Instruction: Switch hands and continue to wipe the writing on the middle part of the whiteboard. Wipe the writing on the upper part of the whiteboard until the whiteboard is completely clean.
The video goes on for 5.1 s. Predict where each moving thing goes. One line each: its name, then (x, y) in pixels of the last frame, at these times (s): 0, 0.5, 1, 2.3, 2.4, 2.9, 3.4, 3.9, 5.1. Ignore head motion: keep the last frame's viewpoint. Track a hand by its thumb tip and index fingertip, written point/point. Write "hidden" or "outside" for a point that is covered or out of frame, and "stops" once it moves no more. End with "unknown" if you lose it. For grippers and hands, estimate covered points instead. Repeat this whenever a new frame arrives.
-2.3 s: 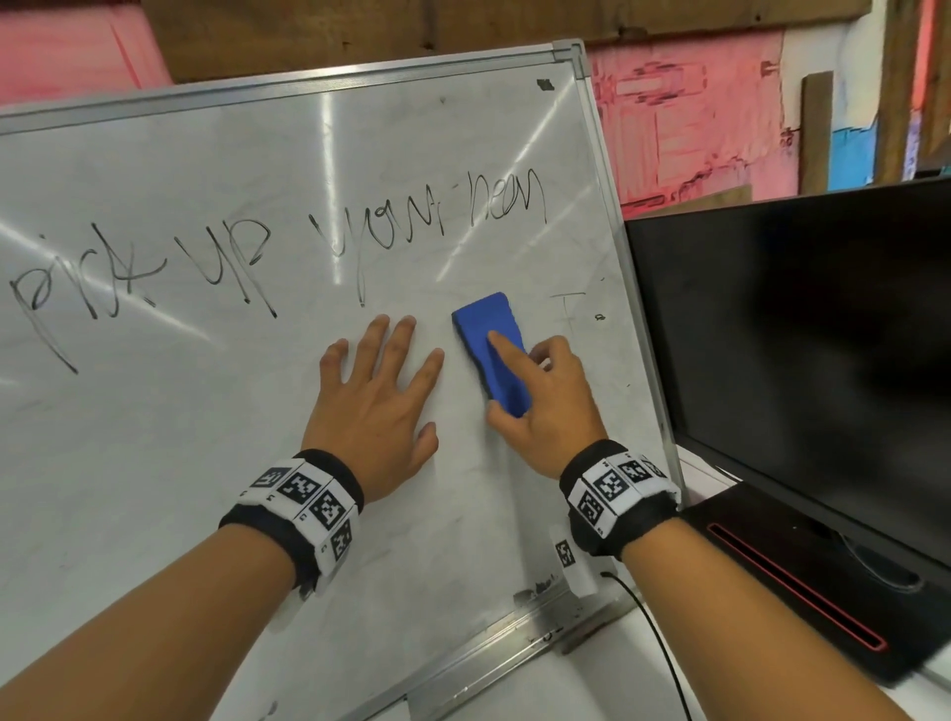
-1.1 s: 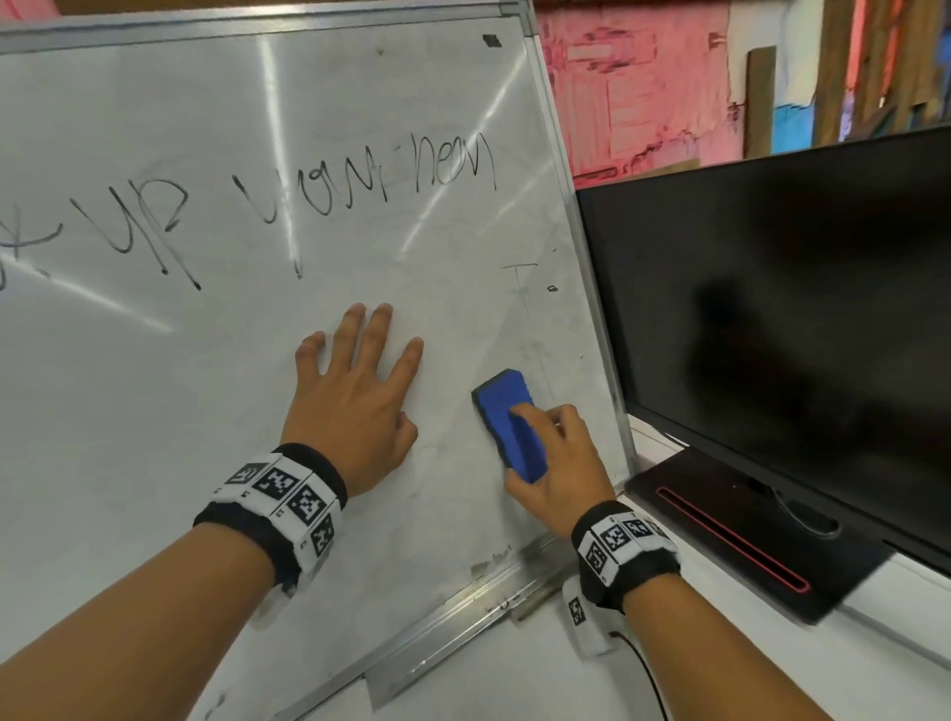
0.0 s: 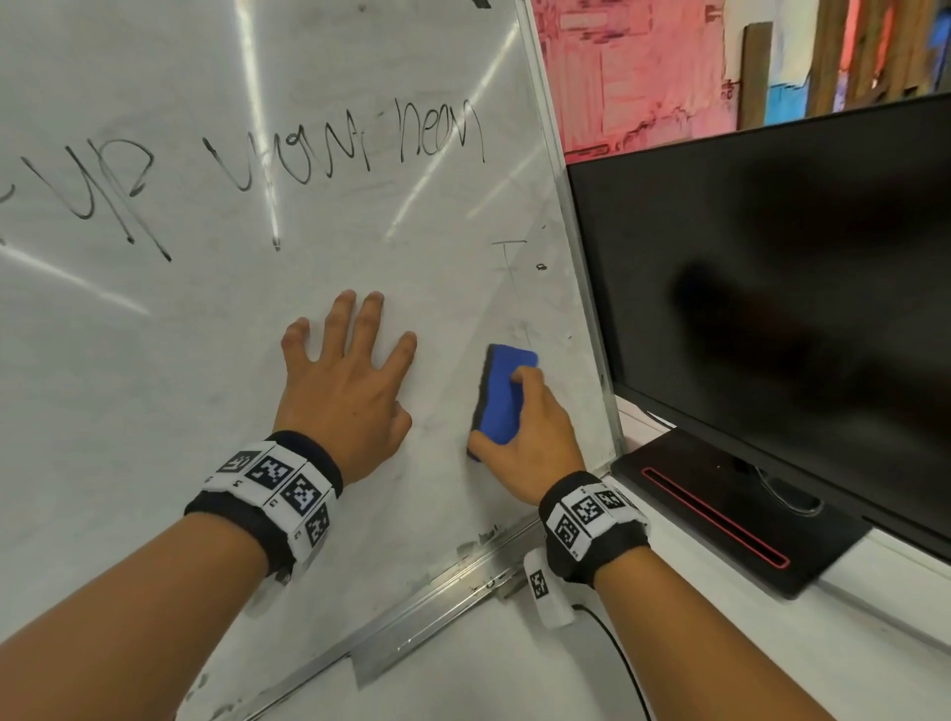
blue whiteboard eraser: (502, 398) (533, 334) (491, 310) (465, 280) (433, 291) (226, 430) outside outside outside
left hand: (392, 410)/(394, 342) (399, 404)/(395, 341) (400, 400)/(392, 332) (343, 407)/(341, 341) (320, 422)/(317, 356) (62, 590)/(121, 497) outside outside outside
right hand: (474, 431)/(514, 377) (507, 365)/(546, 315) (477, 345)/(506, 284) (452, 327)/(470, 262) (424, 340)/(437, 273) (220, 493)/(225, 413) outside outside outside

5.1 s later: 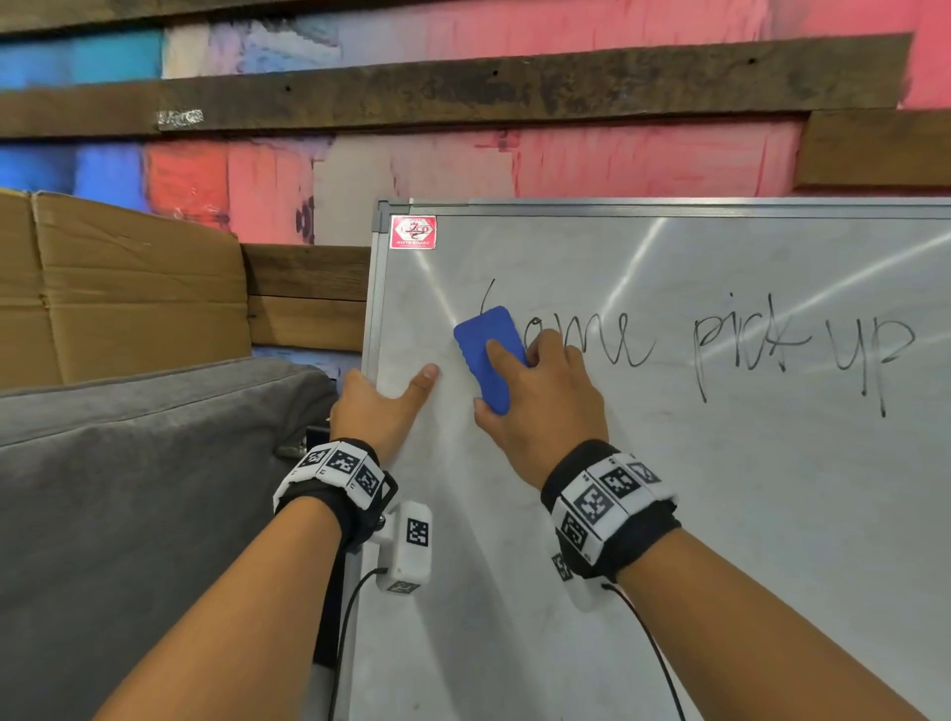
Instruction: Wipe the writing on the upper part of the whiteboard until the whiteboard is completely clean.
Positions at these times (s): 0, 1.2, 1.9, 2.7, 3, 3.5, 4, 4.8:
blue whiteboard eraser: (495, 358) (510, 394) (531, 410) (536, 362) (557, 388) (560, 387) (577, 393) (582, 393)
right hand: (479, 399)/(495, 351) (496, 435)/(512, 386) (520, 454)/(535, 403) (523, 402)/(537, 353) (547, 431)/(560, 381) (553, 430)/(562, 380) (566, 436)/(576, 386) (569, 433)/(584, 381)

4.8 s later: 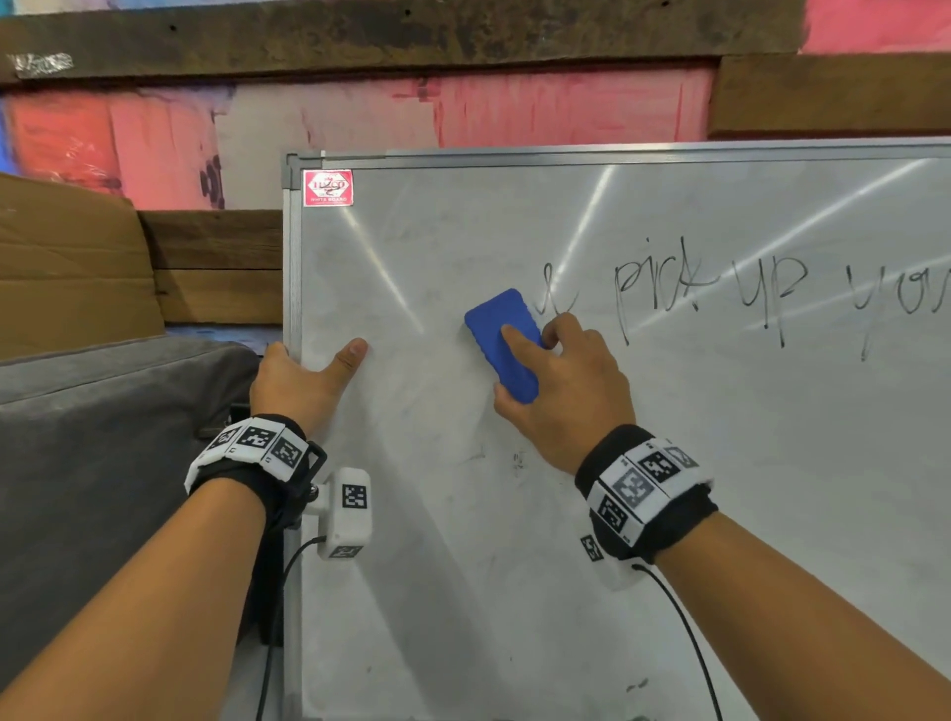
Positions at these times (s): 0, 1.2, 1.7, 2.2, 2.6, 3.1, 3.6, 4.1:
blue whiteboard eraser: (510, 345) (552, 305) (576, 317) (583, 346) (617, 359) (638, 373) (635, 327) (640, 303)
left hand: (361, 340)/(307, 349) (445, 239)/(432, 191) (501, 197)/(508, 149) (523, 181)/(511, 148) (544, 181)/(512, 155) (570, 177)/(511, 156) (568, 189)/(513, 153) (565, 194)/(513, 144)
right hand: (499, 385)/(512, 333) (540, 349)/(551, 298) (566, 364)/(578, 313) (576, 390)/(585, 339) (610, 403)/(617, 352) (629, 417)/(636, 365) (622, 373)/(632, 322) (625, 345)/(637, 294)

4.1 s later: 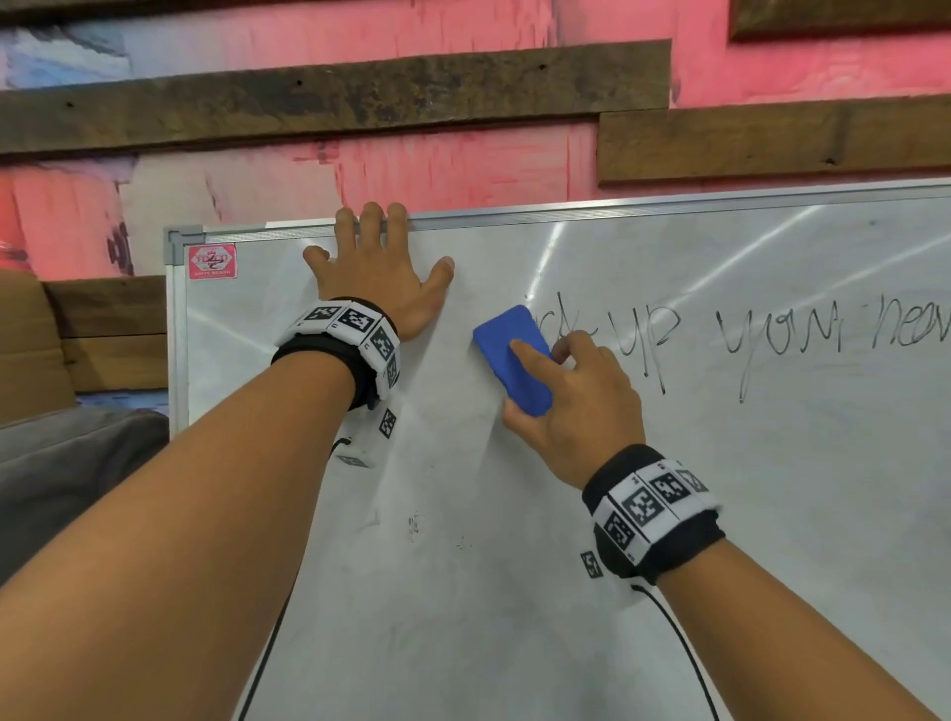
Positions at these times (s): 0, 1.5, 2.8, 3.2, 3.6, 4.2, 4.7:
blue whiteboard eraser: (520, 361) (559, 413) (596, 392) (593, 407) (596, 380) (618, 380) (632, 378)
left hand: (444, 258)/(396, 210) (458, 265)/(393, 210) (501, 255)/(459, 218) (538, 270)/(494, 211) (549, 284)/(495, 215) (550, 285)/(495, 214) (546, 278)/(507, 201)
right hand: (506, 405)/(519, 352) (543, 455)/(556, 402) (580, 432)/(599, 381) (578, 449)/(595, 396) (582, 421)/(596, 369) (599, 416)/(621, 363) (615, 413)/(636, 363)

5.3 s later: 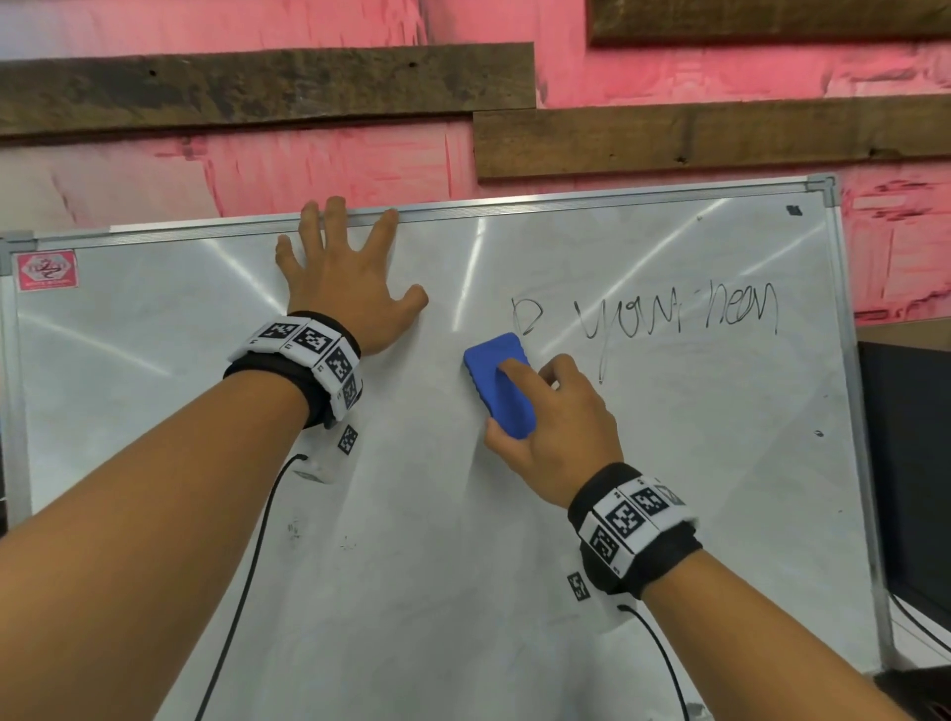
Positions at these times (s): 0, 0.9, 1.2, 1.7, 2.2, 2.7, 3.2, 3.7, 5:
blue whiteboard eraser: (505, 387) (541, 417) (547, 405) (522, 380) (522, 369) (512, 366) (533, 364) (567, 366) (624, 397)
left hand: (418, 285)/(386, 213) (462, 364)/(457, 294) (464, 363)/(461, 294) (464, 351)/(463, 287) (453, 344)/(455, 284) (457, 340)/(456, 288) (478, 359)/(483, 298) (573, 444)/(577, 333) (578, 433)/(574, 319)
right hand: (490, 421)/(506, 372) (522, 452)/(540, 403) (526, 440)/(548, 391) (507, 414)/(526, 364) (505, 396)/(525, 346) (500, 395)/(517, 341) (518, 389)/(538, 336) (544, 390)/(581, 357) (606, 434)/(625, 382)

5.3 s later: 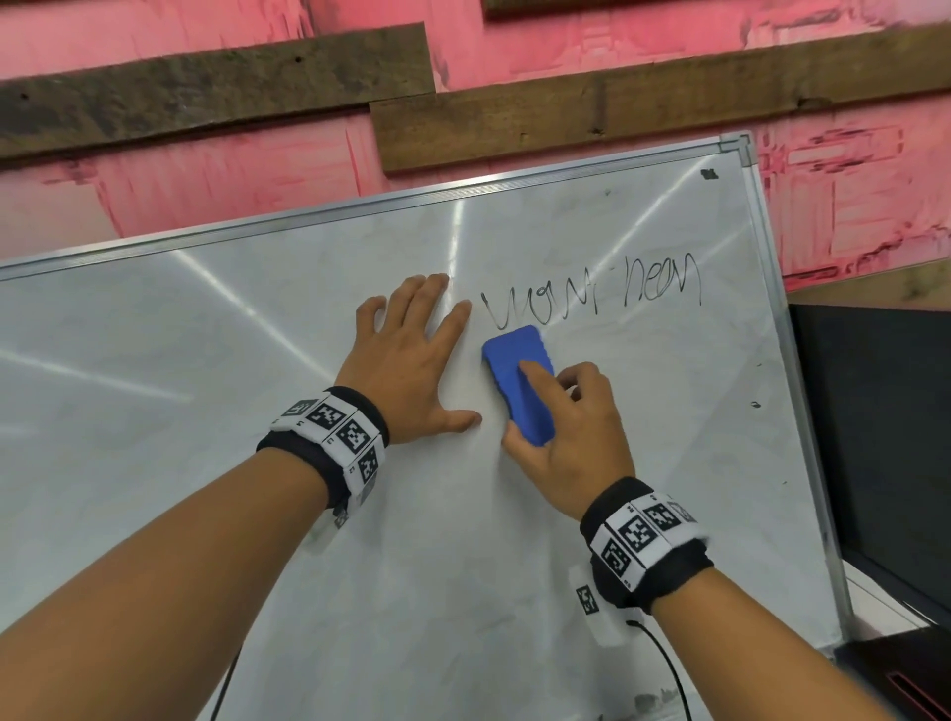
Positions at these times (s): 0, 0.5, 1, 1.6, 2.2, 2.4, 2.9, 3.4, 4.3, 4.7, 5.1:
blue whiteboard eraser: (523, 385) (525, 372) (502, 368) (492, 348) (500, 343) (499, 348) (483, 347) (489, 322) (501, 306) (507, 308) (496, 297)
left hand: (478, 419)/(460, 305) (474, 415)/(447, 295) (471, 415)/(444, 296) (469, 414)/(436, 292) (520, 416)/(502, 308) (515, 413)/(504, 311) (507, 415)/(493, 383) (475, 374)/(507, 309) (505, 346)/(508, 301) (513, 345)/(516, 298) (500, 336)/(501, 286)
right hand: (512, 428)/(526, 369) (512, 413)/(527, 356) (494, 410)/(507, 351) (487, 385)/(499, 330) (484, 385)/(513, 355) (493, 394)/(512, 365) (564, 421)/(573, 388) (589, 377)/(598, 361) (776, 207)/(780, 216) (778, 212)/(755, 246) (778, 214)/(757, 243)

